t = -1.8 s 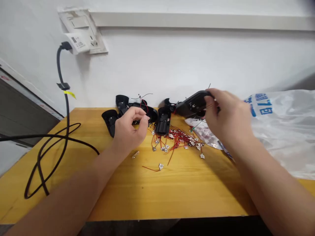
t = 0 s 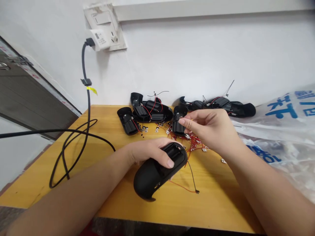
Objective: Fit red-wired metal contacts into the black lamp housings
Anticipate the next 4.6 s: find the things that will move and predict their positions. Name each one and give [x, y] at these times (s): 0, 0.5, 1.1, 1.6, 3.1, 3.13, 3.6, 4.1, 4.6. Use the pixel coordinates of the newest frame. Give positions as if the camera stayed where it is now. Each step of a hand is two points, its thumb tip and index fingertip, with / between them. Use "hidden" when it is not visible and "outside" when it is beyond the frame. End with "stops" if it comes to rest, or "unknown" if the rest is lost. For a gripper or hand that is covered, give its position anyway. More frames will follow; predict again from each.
black lamp housing: [159, 170] [169, 162] [172, 158] [175, 154] [175, 156] [176, 156] [174, 156] [177, 155] [177, 158]
small metal spring plate: [179, 120] [175, 131] [175, 132] [170, 128] [171, 129] [171, 129] [173, 125] [170, 128] [172, 131]
left hand: [176, 171]/[179, 162] [186, 150]/[181, 146] [185, 148]/[181, 143] [183, 141]/[182, 136] [179, 143]/[176, 135] [179, 143]/[176, 135] [178, 142]/[179, 135] [178, 143]/[179, 135] [178, 139]/[176, 137]
right hand: [178, 121]/[183, 127] [177, 133]/[179, 133] [180, 134]/[177, 135] [174, 127]/[173, 129] [177, 128]/[178, 131] [176, 128]/[178, 131] [177, 125]/[179, 128] [175, 127]/[174, 129] [174, 133]/[180, 132]

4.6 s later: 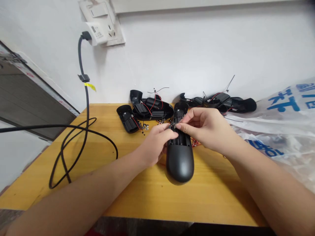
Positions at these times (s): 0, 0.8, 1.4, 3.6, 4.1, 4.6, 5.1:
black lamp housing: [179, 154] [177, 154] [180, 159] [157, 149] [156, 154] [160, 139] [162, 139]
small metal spring plate: [175, 126] [177, 127] [179, 132] hidden hidden hidden hidden
left hand: [180, 134]/[178, 133] [176, 125]/[173, 135] [179, 131]/[174, 142] [159, 113]/[160, 128] [164, 133]/[159, 130] [160, 120]/[159, 118] [165, 125]/[159, 120]
right hand: [176, 128]/[182, 128] [179, 129]/[181, 128] [178, 140]/[186, 135] unknown

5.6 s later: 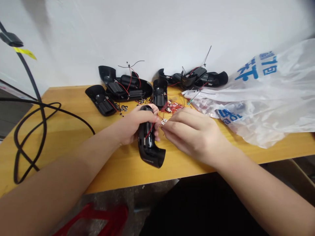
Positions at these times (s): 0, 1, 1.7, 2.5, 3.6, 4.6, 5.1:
black lamp housing: [149, 138] [153, 118] [153, 122] [154, 135] [165, 142] [158, 144] [165, 145]
red-wired metal contact: [164, 123] [166, 122] [165, 123] [165, 133] [178, 139] [173, 140] hidden
left hand: [161, 120]/[156, 114] [151, 116]/[151, 106] [159, 118]/[155, 109] [177, 153]/[164, 128] [176, 170]/[169, 139] [173, 187]/[165, 142] [162, 228]/[175, 108]
right hand: [166, 132]/[166, 131] [168, 128]/[174, 142] [167, 126]/[171, 137] [165, 140]/[178, 144] [176, 146]/[187, 149] [174, 143]/[187, 148] [172, 142]/[182, 149]

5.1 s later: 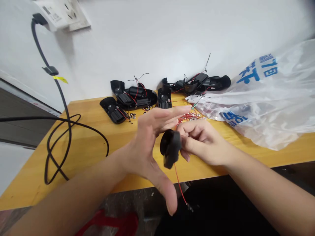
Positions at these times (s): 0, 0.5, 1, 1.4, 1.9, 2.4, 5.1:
black lamp housing: [170, 147] [177, 145] [180, 153] [180, 153] [183, 152] [175, 150] hidden
left hand: [170, 220]/[174, 116] [176, 187]/[188, 130] [177, 191]/[196, 132] [182, 185]/[195, 129] [186, 183]/[201, 129] [165, 183]/[194, 133] unknown
right hand: [176, 145]/[186, 151] [184, 147]/[189, 152] [186, 150]/[191, 157] [188, 148]/[196, 156] [184, 139]/[184, 130] [177, 153]/[167, 133] [177, 119]/[176, 123]

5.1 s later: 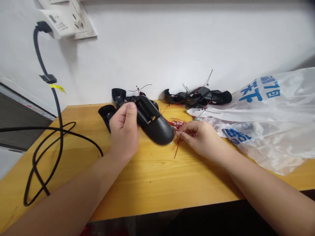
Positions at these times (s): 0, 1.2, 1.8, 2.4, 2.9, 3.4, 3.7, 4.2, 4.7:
black lamp housing: hidden [162, 149] [162, 155] [164, 149] [163, 149] [162, 148] [162, 146] [161, 149] [168, 151]
red-wired metal contact: [177, 133] [187, 135] [185, 138] [177, 135] [177, 133] [178, 134] [176, 135] [173, 146] [178, 149]
right hand: [180, 133]/[178, 137] [187, 135]/[183, 136] [186, 139]/[203, 150] [175, 136]/[179, 147] [177, 134]/[179, 146] [180, 132]/[181, 143] [177, 131]/[179, 144] [180, 146]/[196, 159] [183, 154]/[198, 165]

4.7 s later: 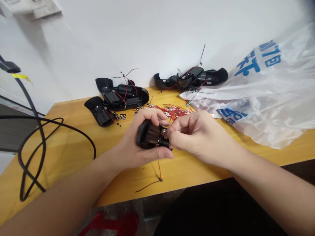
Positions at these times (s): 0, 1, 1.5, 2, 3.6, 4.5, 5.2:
black lamp housing: [153, 136] [156, 143] [166, 140] [183, 152] [178, 149] [154, 155] [152, 135]
red-wired metal contact: [163, 132] [166, 139] hidden hidden hidden hidden hidden
small metal spring plate: hidden hidden hidden hidden hidden [130, 117] [145, 110]
left hand: [174, 154]/[157, 128] [177, 178]/[168, 138] [169, 195]/[169, 110] [175, 178]/[185, 128] [176, 205]/[185, 132] [168, 176]/[165, 149] [166, 123]/[161, 119]
right hand: [169, 137]/[184, 146] [170, 144]/[177, 152] [170, 145]/[178, 153] [188, 145]/[191, 154] [173, 149]/[179, 138] [132, 117]/[133, 121] [156, 112]/[150, 116]

